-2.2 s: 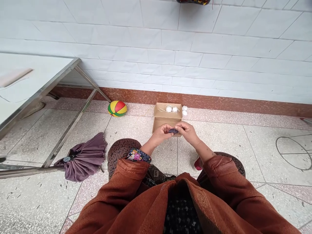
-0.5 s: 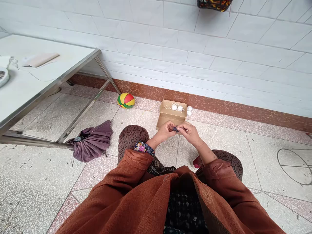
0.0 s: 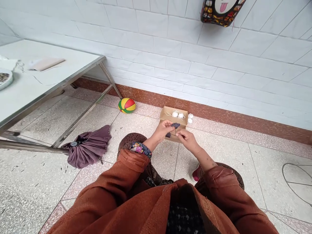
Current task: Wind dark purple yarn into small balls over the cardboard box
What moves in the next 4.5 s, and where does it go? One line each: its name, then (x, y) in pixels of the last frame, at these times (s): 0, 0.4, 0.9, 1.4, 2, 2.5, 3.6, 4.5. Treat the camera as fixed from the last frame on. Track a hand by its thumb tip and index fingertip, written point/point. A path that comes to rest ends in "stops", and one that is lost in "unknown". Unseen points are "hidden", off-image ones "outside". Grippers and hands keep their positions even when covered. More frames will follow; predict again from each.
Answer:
small dark purple yarn ball: (175, 125) (181, 136) (178, 129) (181, 133) (181, 137) (178, 130) stops
left hand: (176, 127)/(172, 124) (182, 141)/(179, 135) (179, 133)/(175, 128) (181, 138)/(178, 132) (181, 142)/(179, 135) (179, 134)/(175, 129) (181, 137)/(181, 132) (180, 135)/(180, 130)
right hand: (176, 134)/(176, 136) (183, 132)/(182, 134) (178, 137)/(176, 138) (183, 130)/(182, 134) (185, 130)/(184, 132) (179, 137)/(177, 138) (180, 133)/(178, 135) (180, 132)/(181, 136)

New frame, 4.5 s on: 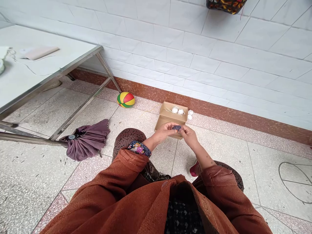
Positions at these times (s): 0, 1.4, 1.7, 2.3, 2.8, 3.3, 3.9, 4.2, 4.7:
left hand: (179, 132)/(179, 127) (176, 132)/(176, 128) (178, 137)/(180, 128) (176, 129)/(176, 124) (178, 137)/(179, 129) (174, 128)/(172, 124) (178, 135)/(176, 129) (174, 128)/(171, 124) (178, 132)/(176, 126)
right hand: (179, 129)/(179, 132) (178, 132)/(177, 134) (180, 128)/(180, 131) (175, 133)/(173, 135) (180, 128)/(180, 131) (174, 134)/(172, 136) (180, 127)/(178, 131) (172, 134)/(171, 136) (180, 119)/(178, 122)

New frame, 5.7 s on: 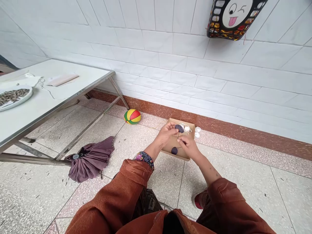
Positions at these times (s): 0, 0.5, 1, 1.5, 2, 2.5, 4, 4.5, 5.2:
small dark purple yarn ball: (179, 129) (185, 128) (191, 140) (189, 132) (195, 134) (195, 142) (192, 138) (187, 132) (189, 140)
left hand: (180, 130)/(177, 126) (184, 131)/(183, 125) (190, 142)/(193, 132) (192, 135)/(191, 130) (195, 136)/(196, 130) (195, 144)/(198, 131) (192, 141)/(195, 131) (188, 135)/(186, 130) (193, 144)/(190, 139)
right hand: (177, 139)/(178, 143) (187, 130)/(186, 134) (197, 132)/(196, 136) (192, 137)/(190, 139) (195, 136)/(194, 139) (199, 133)/(197, 136) (194, 134)/(194, 138) (193, 136)/(192, 139) (193, 138)/(190, 139)

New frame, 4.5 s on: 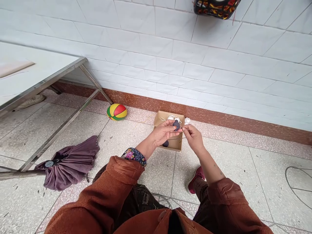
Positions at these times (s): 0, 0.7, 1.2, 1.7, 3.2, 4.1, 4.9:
small dark purple yarn ball: (176, 125) (179, 133) (178, 136) (180, 133) (173, 124) stops
left hand: (177, 128)/(175, 123) (183, 137)/(179, 132) (181, 132)/(179, 133) (179, 130)/(182, 128) (175, 129)/(172, 122) stops
right hand: (182, 128)/(182, 131) (182, 130)/(180, 132) (182, 130)/(181, 133) (183, 129)/(183, 132) (174, 139)/(172, 141) (173, 139)/(172, 142) (174, 136)/(175, 140)

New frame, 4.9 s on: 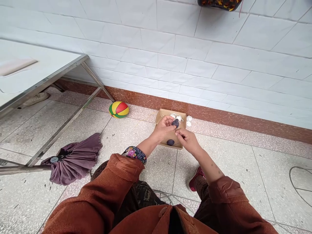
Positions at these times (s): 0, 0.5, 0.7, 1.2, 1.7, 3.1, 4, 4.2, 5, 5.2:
small dark purple yarn ball: (175, 123) (182, 134) (181, 129) (178, 131) (173, 123) (180, 132) (180, 131) (175, 124) (179, 131) (175, 124)
left hand: (177, 127)/(174, 120) (182, 141)/(182, 128) (182, 134)/(180, 123) (179, 136)/(177, 126) (175, 126)/(172, 120) (180, 138)/(182, 124) (180, 137)/(181, 123) (176, 128)/(176, 119) (179, 137)/(181, 123) (176, 129)/(175, 119)
right hand: (176, 134)/(176, 138) (189, 125)/(189, 128) (183, 128)/(184, 132) (183, 125)/(182, 129) (174, 134)/(174, 138) (182, 125)/(182, 129) (182, 125)/(183, 128) (178, 127)/(179, 131) (181, 125)/(181, 129) (177, 130)/(176, 133)

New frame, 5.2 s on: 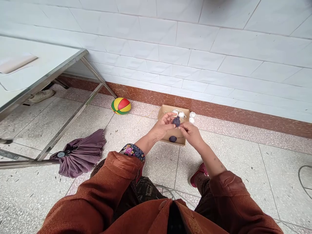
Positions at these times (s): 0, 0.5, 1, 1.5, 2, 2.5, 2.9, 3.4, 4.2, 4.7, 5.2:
small dark purple yarn ball: (176, 122) (179, 129) (174, 122) (180, 130) (174, 119) (181, 130) (174, 122) (180, 126) (182, 131) (177, 123) (179, 125)
left hand: (177, 127)/(176, 116) (179, 134)/(179, 123) (176, 125)/(174, 117) (180, 135)/(180, 125) (174, 124)/(172, 115) (180, 137)/(181, 122) (176, 127)/(174, 119) (180, 131)/(178, 121) (181, 136)/(180, 129) (178, 128)/(177, 122) (181, 129)/(180, 124)
right hand: (179, 127)/(178, 130) (183, 124)/(181, 127) (176, 131)/(174, 133) (184, 122)/(184, 126) (174, 132)/(172, 134) (186, 121)/(185, 124) (176, 132)/(174, 134) (183, 123)/(182, 127) (185, 122)/(184, 126) (178, 130)/(177, 133) (179, 132)/(178, 134)

